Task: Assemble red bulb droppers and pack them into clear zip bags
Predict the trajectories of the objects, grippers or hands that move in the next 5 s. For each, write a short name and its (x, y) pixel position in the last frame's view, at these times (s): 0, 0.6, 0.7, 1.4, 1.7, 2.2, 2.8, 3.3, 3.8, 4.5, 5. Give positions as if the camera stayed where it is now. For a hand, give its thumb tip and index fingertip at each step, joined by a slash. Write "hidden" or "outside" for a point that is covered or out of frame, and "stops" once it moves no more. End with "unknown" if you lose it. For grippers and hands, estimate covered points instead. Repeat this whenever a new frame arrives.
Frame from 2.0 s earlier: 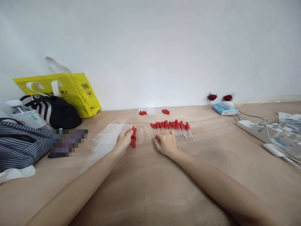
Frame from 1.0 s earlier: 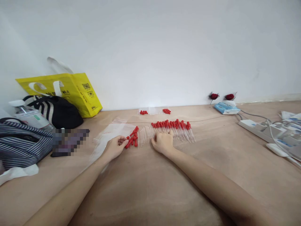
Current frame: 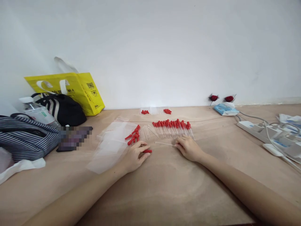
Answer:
red rubber bulb: (147, 151) (150, 150) (150, 150) (149, 147) (149, 149) (151, 157) (151, 157) (150, 151) (178, 132) (168, 128) hidden
clear glass dropper tube: (166, 144) (163, 146) (163, 146) (160, 148) (159, 150) (160, 155) (159, 155) (162, 150) hidden hidden hidden
left hand: (148, 153)/(152, 149) (152, 153)/(154, 153) (152, 153)/(154, 152) (152, 149)/(154, 148) (152, 149)/(154, 151) (156, 157)/(156, 159) (156, 156)/(156, 160) (154, 152)/(155, 154) (141, 139)/(140, 136) (141, 142)/(134, 143) (137, 140)/(134, 144)
right hand: (175, 145)/(177, 147) (166, 146)/(165, 147) (167, 145)/(166, 147) (165, 150)/(162, 151) (165, 152)/(159, 152) (165, 154)/(162, 155) (163, 153)/(161, 157) (165, 152)/(162, 151) (175, 133)/(174, 132) (167, 130)/(168, 131) (155, 136)/(158, 136)

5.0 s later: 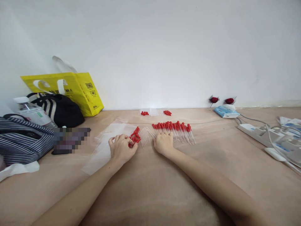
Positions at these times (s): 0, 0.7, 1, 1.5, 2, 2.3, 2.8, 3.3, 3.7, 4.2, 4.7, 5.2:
red rubber bulb: (131, 145) (148, 156) (149, 154) (147, 150) (148, 150) (145, 152) (149, 158) (150, 158) (149, 156) (153, 127) (148, 128) (148, 128)
clear glass dropper tube: (153, 135) (161, 148) (160, 149) (160, 149) (160, 150) (157, 152) (158, 156) (159, 154) (159, 156) (157, 133) (156, 133) (154, 134)
left hand: (136, 143)/(133, 146) (151, 157)/(153, 153) (152, 153)/(153, 154) (149, 149)/(151, 148) (149, 149)/(151, 150) (150, 151)/(151, 152) (153, 157)/(154, 159) (155, 158)/(155, 156) (153, 156)/(155, 158) (139, 145)/(134, 139) (136, 143)/(132, 139) (133, 144)/(130, 144)
right hand: (155, 138)/(158, 138) (168, 150)/(168, 149) (167, 149)/(166, 151) (167, 151)/(168, 153) (168, 152)/(161, 151) (164, 157)/(158, 154) (166, 156)/(160, 157) (165, 154)/(161, 156) (162, 158)/(162, 156) (156, 133)/(157, 131) (153, 133)/(154, 133) (154, 133)/(155, 134)

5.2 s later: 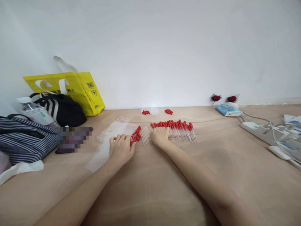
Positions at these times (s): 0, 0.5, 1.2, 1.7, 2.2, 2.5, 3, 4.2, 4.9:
red rubber bulb: (132, 143) (153, 156) (153, 152) (154, 150) (151, 152) (153, 155) (154, 158) (153, 125) (152, 126)
clear glass dropper tube: hidden (168, 152) (168, 149) (163, 151) (161, 154) (162, 155) (162, 158) hidden hidden
left hand: (135, 142)/(132, 143) (154, 157)/(153, 157) (154, 152)/(155, 154) (154, 151)/(156, 152) (154, 152)/(155, 154) (155, 155)/(156, 158) (157, 158)/(158, 161) (137, 142)/(132, 143) (134, 141)/(132, 144)
right hand: (156, 132)/(156, 132) (176, 151)/(178, 152) (173, 151)/(172, 152) (169, 153)/(168, 155) (167, 156)/(166, 158) (168, 156)/(165, 158) (167, 156)/(165, 159) (156, 132)/(157, 134) (150, 135)/(152, 136)

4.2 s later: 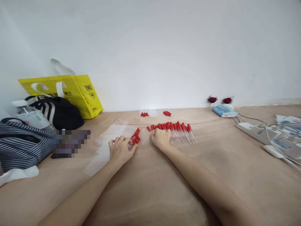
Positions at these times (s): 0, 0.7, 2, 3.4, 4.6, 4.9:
red rubber bulb: (134, 142) (130, 143) (148, 159) (151, 153) (154, 160) (153, 159)
clear glass dropper tube: hidden (147, 135) (165, 155) (161, 156) (163, 159) (163, 159)
left hand: (136, 144)/(131, 146) (133, 144)/(131, 146) (144, 158)/(152, 157) (153, 154)/(154, 156) (157, 161)/(156, 163) (155, 159)/(155, 163)
right hand: (155, 134)/(156, 136) (149, 137)/(151, 139) (170, 157)/(167, 154) (168, 160)/(163, 159) (168, 159)/(164, 161) (167, 161)/(167, 159)

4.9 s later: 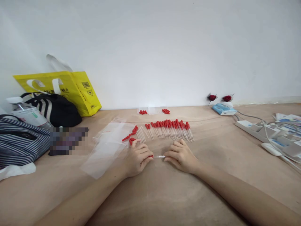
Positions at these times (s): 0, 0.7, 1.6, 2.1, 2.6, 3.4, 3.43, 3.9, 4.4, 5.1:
red rubber bulb: (150, 157) (155, 132) hidden hidden hidden hidden hidden hidden hidden hidden
red rubber bulb: (131, 142) (131, 142) (132, 144) (147, 155) (149, 155) (150, 151) (150, 151) (148, 152) (150, 159) (149, 155)
clear glass dropper tube: hidden hidden (144, 136) (164, 150) (161, 153) (159, 152) (159, 151) (158, 153) (159, 157) (158, 155)
left hand: (152, 157)/(152, 160) (135, 145)/(130, 142) (130, 146)/(131, 144) (142, 159)/(146, 155) (150, 157)/(153, 155) (151, 153)/(153, 154) (151, 152)/(153, 154) (151, 153)/(152, 155) (153, 158)/(154, 162) (153, 156)/(154, 157)
right hand: (165, 159)/(164, 157) (153, 131)/(155, 136) (149, 134)/(149, 135) (173, 148)/(177, 150) (166, 155)/(164, 151) (165, 153)/(165, 155) (165, 154)/(165, 156) (165, 155)/(164, 158) (165, 156)/(163, 159) (162, 156)/(161, 156)

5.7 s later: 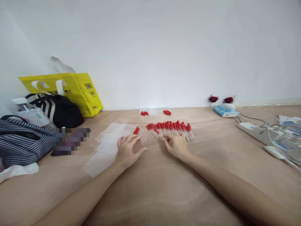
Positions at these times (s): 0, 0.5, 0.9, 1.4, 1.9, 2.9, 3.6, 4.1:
red rubber bulb: (136, 141) (136, 141) (136, 143) (137, 145) (153, 155) (152, 160) (151, 160) (151, 156)
clear glass dropper tube: hidden hidden (144, 135) (146, 135) (163, 153) (161, 160) (159, 159) (162, 157)
left hand: (145, 148)/(143, 137) (135, 141)/(137, 140) (134, 145)/(134, 143) (138, 146)/(139, 145) (153, 158)/(157, 155) (154, 160)/(155, 163) (154, 160)/(157, 163) (153, 158)/(155, 158)
right hand: (164, 140)/(162, 139) (159, 131)/(159, 131) (146, 135)/(148, 136) (150, 134)/(151, 135) (173, 154)/(166, 153) (169, 160)/(163, 162) (164, 159)/(162, 163) (166, 156)/(164, 161)

